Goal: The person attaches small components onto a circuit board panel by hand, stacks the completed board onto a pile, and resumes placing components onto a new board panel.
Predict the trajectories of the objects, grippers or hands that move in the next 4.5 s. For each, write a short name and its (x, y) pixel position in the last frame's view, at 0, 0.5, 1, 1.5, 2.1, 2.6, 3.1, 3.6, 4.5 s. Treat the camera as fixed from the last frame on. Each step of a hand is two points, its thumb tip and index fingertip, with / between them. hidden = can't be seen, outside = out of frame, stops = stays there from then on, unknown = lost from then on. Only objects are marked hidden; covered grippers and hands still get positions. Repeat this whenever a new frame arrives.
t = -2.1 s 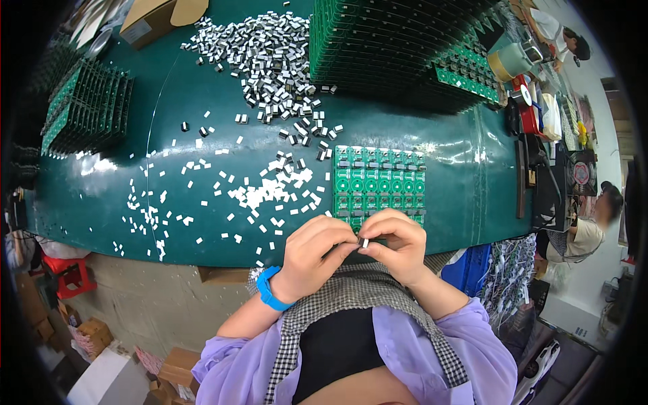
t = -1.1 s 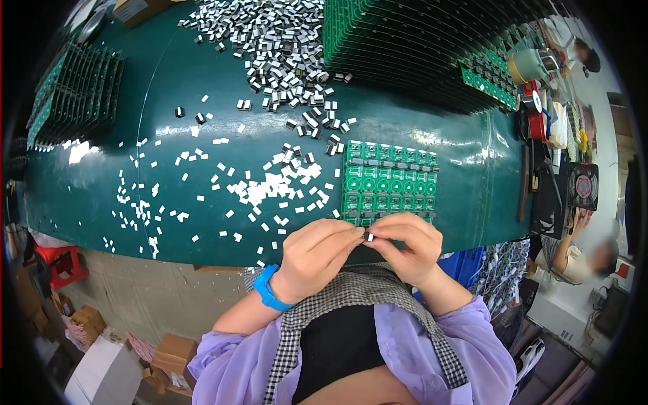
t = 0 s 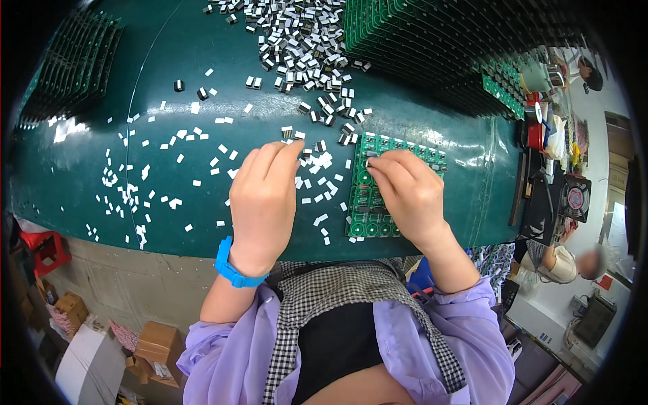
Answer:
small black and white component: (303, 151) (335, 188) (367, 213) (375, 231) (372, 228) (376, 239) (390, 215) (382, 163) (383, 162)
small black and white component: hidden hidden hidden hidden hidden hidden hidden (293, 169) (332, 193)
left hand: (290, 165)/(297, 146) (328, 195)/(332, 180) (353, 215)/(356, 203) (366, 231)/(364, 225) (357, 225)/(359, 220) (361, 241)/(367, 234) (354, 238)/(361, 229) (285, 176)/(287, 165) (331, 199)/(326, 191)
right hand: (377, 169)/(377, 162) (378, 172)/(376, 160) (367, 219)/(371, 203) (368, 240)/(371, 222) (369, 230)/(375, 220) (372, 242)/(379, 234) (387, 217)/(394, 208) (389, 171)/(388, 163) (391, 171)/(389, 162)

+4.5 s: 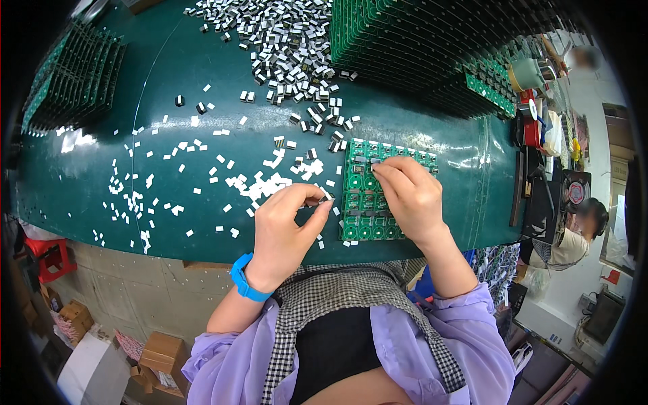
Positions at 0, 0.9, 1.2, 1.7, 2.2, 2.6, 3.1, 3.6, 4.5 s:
small black and white component: (374, 167) (374, 167) (375, 166) (374, 166) (373, 166) (375, 195) (366, 211) (361, 215) (366, 212)
small black and white component: (325, 198) (328, 196) (328, 197) (327, 196) (329, 203) (331, 209) (348, 214) (339, 216) hidden

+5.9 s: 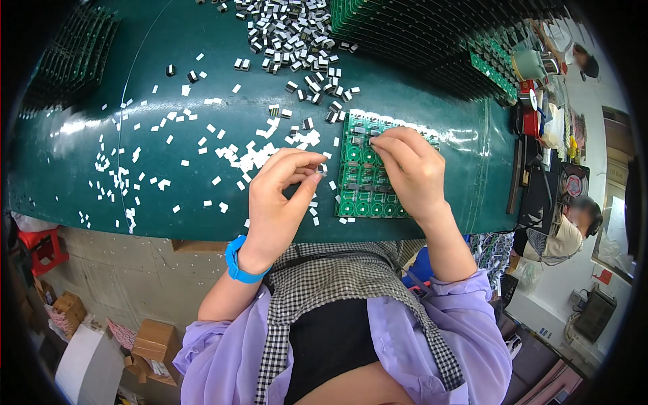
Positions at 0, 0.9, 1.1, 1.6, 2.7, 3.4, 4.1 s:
small black and white component: (322, 168) (321, 168) (320, 168) (322, 168) (356, 197) (357, 219) (383, 172)
left hand: (314, 178)/(321, 159) (313, 174)/(320, 160) (314, 174)/(322, 158) (314, 175)/(321, 163) (341, 202)/(349, 181) (346, 217)/(345, 211) (342, 197)/(349, 186)
right hand: (381, 147)/(378, 139) (390, 152)/(380, 140) (390, 149)/(378, 138) (387, 150)/(378, 138) (354, 207)/(358, 187) (352, 225)/(358, 208) (383, 178)/(389, 167)

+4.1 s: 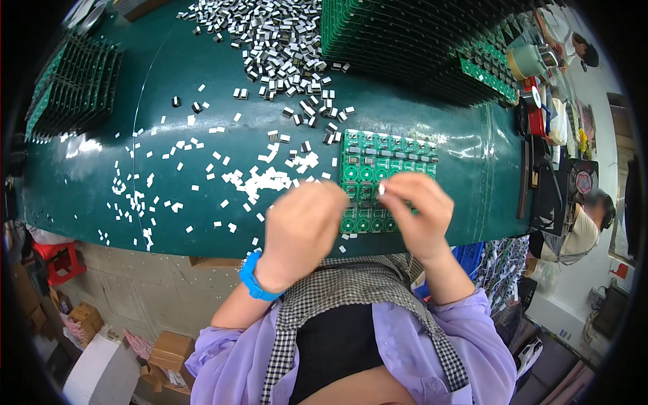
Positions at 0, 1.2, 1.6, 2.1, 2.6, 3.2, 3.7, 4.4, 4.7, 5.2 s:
small black and white component: (380, 189) (385, 163) stops
small black and white component: hidden (369, 226) (368, 217) (400, 162) stops
small black and white component: (286, 139) (286, 139) (286, 139) (303, 148) (322, 159) (341, 185) (376, 223) (385, 208) (416, 163) (411, 166)
left hand: (343, 214)/(348, 204) (356, 230)/(358, 221) (358, 221)/(359, 213) (300, 154)/(305, 138) (317, 170)/(321, 152) (335, 191)/(335, 179) (364, 224)/(362, 217) (358, 211)/(363, 203) (285, 162)/(287, 147) (318, 180)/(320, 163)
right hand: (382, 194)/(386, 183) (366, 228)/(371, 212) (365, 226)/(367, 211) (405, 168)/(406, 160) (404, 169)/(406, 161) (402, 171)/(400, 160) (373, 227)/(379, 213) (384, 211)/(390, 201) (424, 169)/(424, 161) (421, 176)/(416, 165)

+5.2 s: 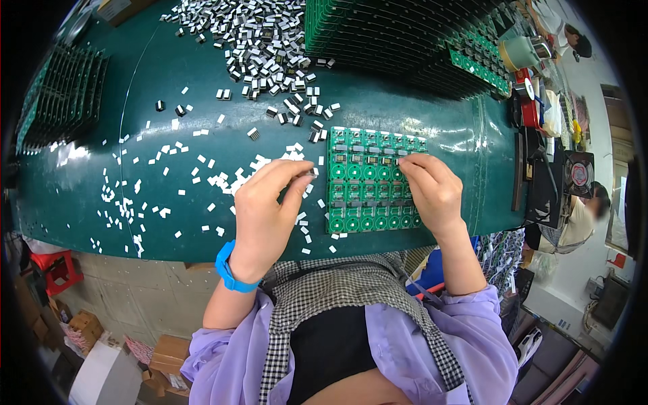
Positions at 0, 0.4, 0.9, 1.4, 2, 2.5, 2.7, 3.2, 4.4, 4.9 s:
small black and white component: (314, 172) (365, 216) (368, 221) (373, 220) (372, 229) (370, 219) (373, 221) (389, 209) (411, 163) (411, 163)
small black and white component: (253, 134) (253, 134) (253, 134) (253, 134) (253, 134) (253, 134) (253, 134) (253, 134) (365, 214) (370, 219)
left hand: (304, 180)/(305, 163) (352, 220)/(353, 205) (354, 224)/(362, 208) (361, 223)/(358, 212) (351, 231)/(357, 219) (353, 224)/(359, 211) (359, 223)/(364, 210) (337, 216)/(347, 207) (352, 221)/(353, 201) (355, 223)/(357, 208)
right hand: (410, 172)/(405, 161) (365, 223)/(367, 203) (367, 224)/(371, 213) (373, 223)/(378, 211) (371, 230)/(375, 219) (372, 224)/(373, 210) (374, 225)/(377, 212) (385, 214)/(392, 202) (361, 233)/(363, 204) (364, 224)/(372, 210)

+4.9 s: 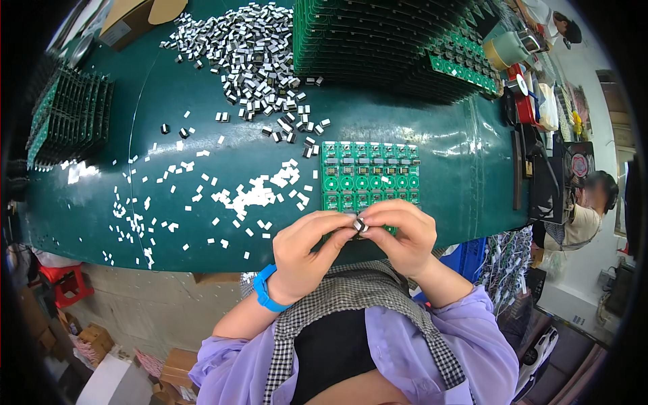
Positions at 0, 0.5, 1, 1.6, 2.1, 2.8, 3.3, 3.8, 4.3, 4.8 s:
small black and white component: (359, 225) (361, 236) (364, 246) (364, 234) (416, 168) stops
small black and white component: hidden hidden hidden hidden hidden (308, 157) (341, 229) (349, 242) (349, 249) (343, 250)
left hand: (349, 230)/(350, 216) (352, 238)/(350, 234) (353, 246)/(351, 241) (350, 236)/(358, 224) (298, 167)/(306, 144) (301, 162)/(305, 150) (337, 232)/(332, 201) (335, 248)/(334, 234) (339, 251)/(337, 247) (333, 252)/(334, 244)
right hand: (359, 231)/(365, 217) (359, 240)/(367, 225) (360, 250)/(363, 237) (363, 237)/(368, 227) (420, 175)/(421, 168) (418, 179)/(417, 173) (349, 237)/(347, 219) (354, 248)/(352, 229) (348, 254)/(346, 241) (343, 255)/(344, 242)

